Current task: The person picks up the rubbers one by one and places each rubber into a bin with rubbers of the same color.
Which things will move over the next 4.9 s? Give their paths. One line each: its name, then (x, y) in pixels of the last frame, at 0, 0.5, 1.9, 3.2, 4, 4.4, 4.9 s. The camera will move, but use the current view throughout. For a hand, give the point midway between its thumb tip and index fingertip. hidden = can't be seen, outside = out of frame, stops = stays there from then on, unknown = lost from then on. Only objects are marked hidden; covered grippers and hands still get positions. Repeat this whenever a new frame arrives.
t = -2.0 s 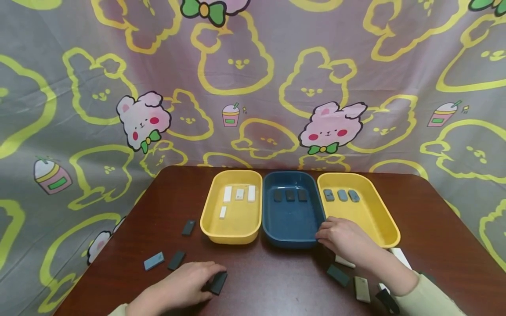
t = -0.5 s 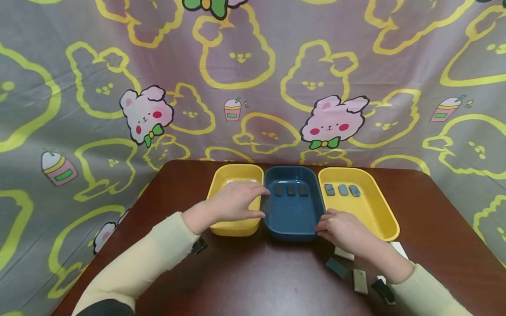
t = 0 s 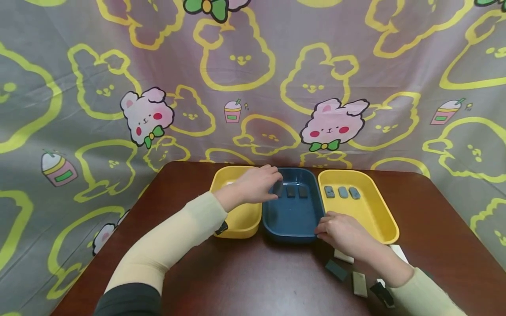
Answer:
black rubber: (277, 186) (281, 199) hidden (276, 208) stops
left hand: (279, 191) (280, 203) (280, 210) (235, 203) (190, 220) stops

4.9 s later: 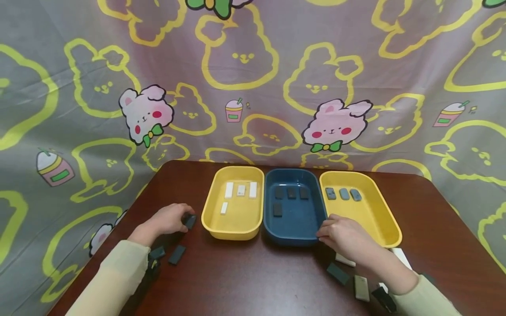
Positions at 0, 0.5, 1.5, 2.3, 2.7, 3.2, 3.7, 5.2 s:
black rubber: (190, 221) (189, 210) (249, 174) (293, 185) (296, 197) hidden hidden (294, 209)
left hand: (189, 224) (189, 212) (250, 176) (294, 190) (295, 198) (293, 205) (296, 210) (204, 204)

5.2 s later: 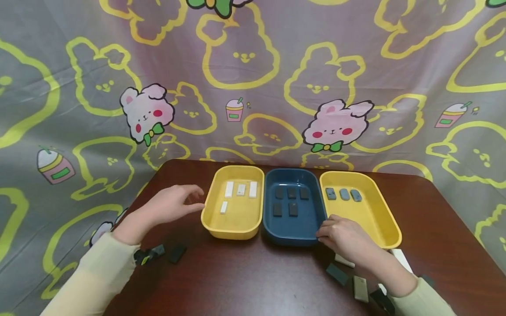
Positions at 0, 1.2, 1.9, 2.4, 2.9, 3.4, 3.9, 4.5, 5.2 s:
blue rubber: (157, 251) (156, 259) (157, 259) (159, 251) (170, 218) (209, 188) (270, 178) (321, 187) (339, 205)
left hand: (203, 203) (160, 262) (159, 263) (161, 253) (172, 220) (210, 193) (272, 181) (325, 191) (340, 205)
right hand: (318, 241) (318, 241) (318, 241) (317, 241) (347, 218) (397, 206) (391, 224) (393, 229) (393, 229)

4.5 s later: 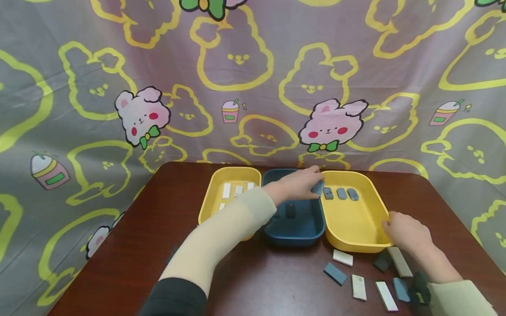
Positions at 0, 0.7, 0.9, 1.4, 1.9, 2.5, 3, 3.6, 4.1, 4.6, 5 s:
blue rubber: (318, 187) (335, 204) (336, 208) (334, 210) (330, 208) stops
left hand: (322, 191) (337, 205) (340, 208) (339, 208) (335, 202) (332, 194) (298, 199) (235, 206) (189, 241) (179, 263) (174, 263)

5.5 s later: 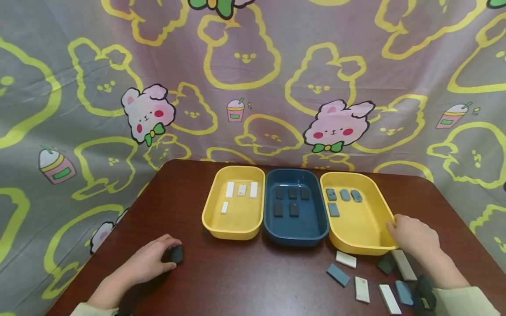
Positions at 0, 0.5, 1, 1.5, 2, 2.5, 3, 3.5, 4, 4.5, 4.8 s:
black rubber: (176, 254) (178, 230) (211, 203) (254, 191) (290, 190) (306, 204) (310, 209) stops
left hand: (178, 257) (178, 232) (210, 208) (254, 194) (294, 196) (307, 207) (308, 209) (310, 211) (303, 205) (286, 196) (280, 199)
right hand: (395, 227) (368, 217) (320, 234) stops

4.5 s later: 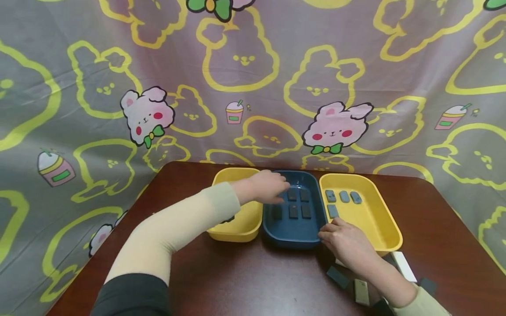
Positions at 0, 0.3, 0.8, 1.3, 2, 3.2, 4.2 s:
blue rubber: (338, 276) (338, 276) (338, 276) (336, 281) (333, 281) (357, 209) (347, 210)
left hand: (285, 198) (279, 201) (268, 220) (253, 218) (250, 222) (318, 227) (342, 241)
right hand: (320, 240) (320, 240) (324, 254) (332, 291) (331, 284) (352, 213) (346, 212)

